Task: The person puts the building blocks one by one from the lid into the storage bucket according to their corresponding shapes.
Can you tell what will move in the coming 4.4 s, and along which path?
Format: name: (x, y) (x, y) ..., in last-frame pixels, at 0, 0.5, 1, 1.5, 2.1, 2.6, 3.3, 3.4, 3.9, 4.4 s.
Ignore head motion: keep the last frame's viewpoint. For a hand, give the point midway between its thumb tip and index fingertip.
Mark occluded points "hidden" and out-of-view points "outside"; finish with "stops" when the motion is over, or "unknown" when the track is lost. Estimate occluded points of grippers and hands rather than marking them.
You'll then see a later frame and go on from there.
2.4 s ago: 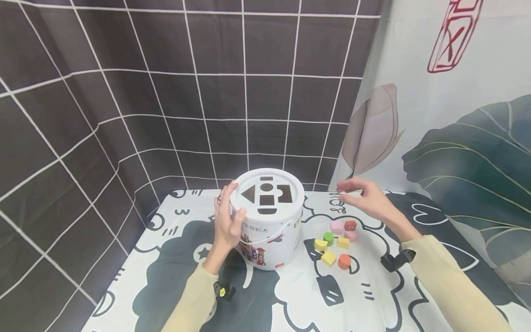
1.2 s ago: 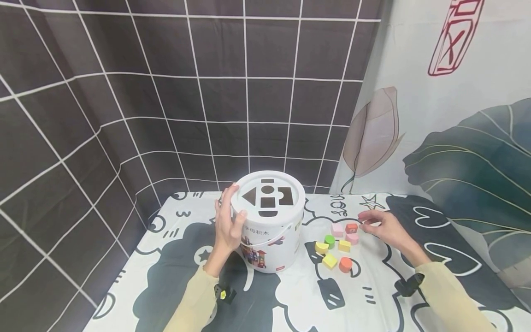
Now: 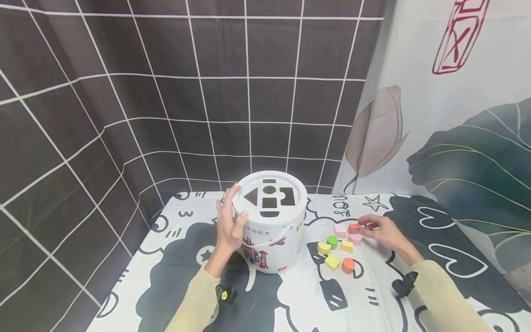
red-orange rectangular block: (354, 229) (354, 229) (355, 229) (356, 226) (354, 215) (347, 204) (333, 187) (331, 185) (317, 175) (297, 169)
right hand: (364, 229) (363, 230) (363, 231) (366, 228) (362, 216) (356, 204) (344, 188) (341, 185) (327, 176) (307, 169)

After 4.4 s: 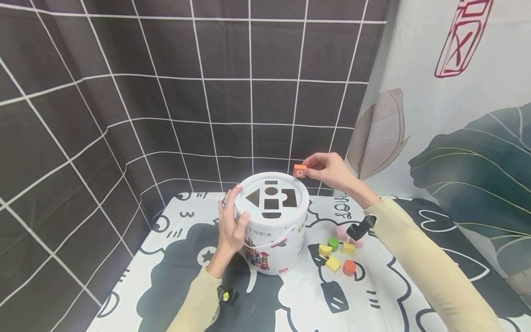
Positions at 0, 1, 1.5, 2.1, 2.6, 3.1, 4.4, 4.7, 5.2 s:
red-orange rectangular block: (300, 171) (276, 173) (272, 177) (271, 179) (268, 179) (268, 180) hidden hidden hidden
right hand: (309, 171) (285, 173) (280, 176) (277, 177) (273, 178) (274, 179) (347, 201) (360, 215) (369, 236)

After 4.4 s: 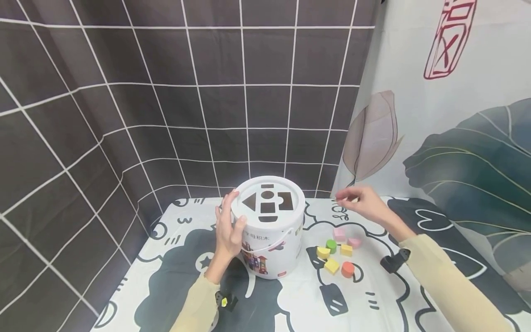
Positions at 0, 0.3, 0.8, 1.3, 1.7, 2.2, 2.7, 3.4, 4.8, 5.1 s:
pink half-round block: (354, 243) (354, 243) (354, 243) (354, 243) (354, 243) (354, 243) (356, 239) (353, 229) (328, 201) (314, 198)
right hand: (342, 203) (356, 216) (366, 237) (366, 244) (363, 246) (361, 246) (364, 241) (360, 231) (335, 202) (322, 199)

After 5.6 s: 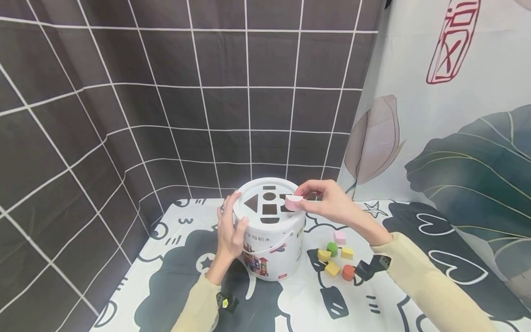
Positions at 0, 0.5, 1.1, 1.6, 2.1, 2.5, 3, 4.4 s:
pink half-round block: (293, 202) (276, 207) (270, 214) (268, 216) hidden hidden hidden hidden
right hand: (301, 204) (283, 208) (276, 214) (273, 218) (287, 206) (329, 211) (352, 237) (358, 254)

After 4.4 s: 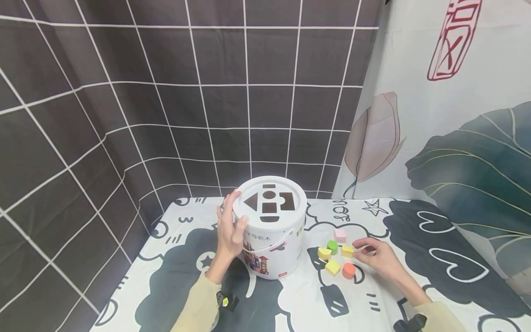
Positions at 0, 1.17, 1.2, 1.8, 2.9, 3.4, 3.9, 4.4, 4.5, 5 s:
yellow rectangular block: (348, 251) (348, 252) (347, 252) (351, 242) (340, 215) (329, 196) (313, 180) (299, 173) (298, 173) (282, 174)
right hand: (359, 253) (357, 254) (357, 254) (360, 245) (350, 217) (341, 197) (325, 181) (310, 174) (308, 174) (292, 174)

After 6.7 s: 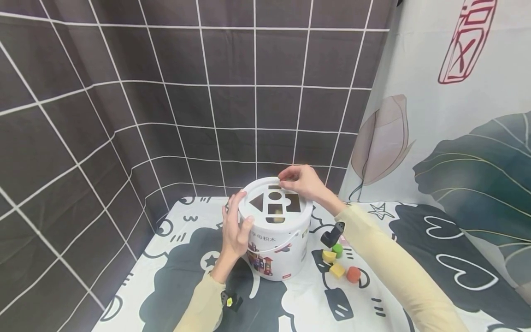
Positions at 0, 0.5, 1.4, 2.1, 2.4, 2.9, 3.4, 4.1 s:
right hand: (284, 181) (319, 185) (354, 217) (357, 229) (358, 234) (358, 237) (355, 239) (354, 239)

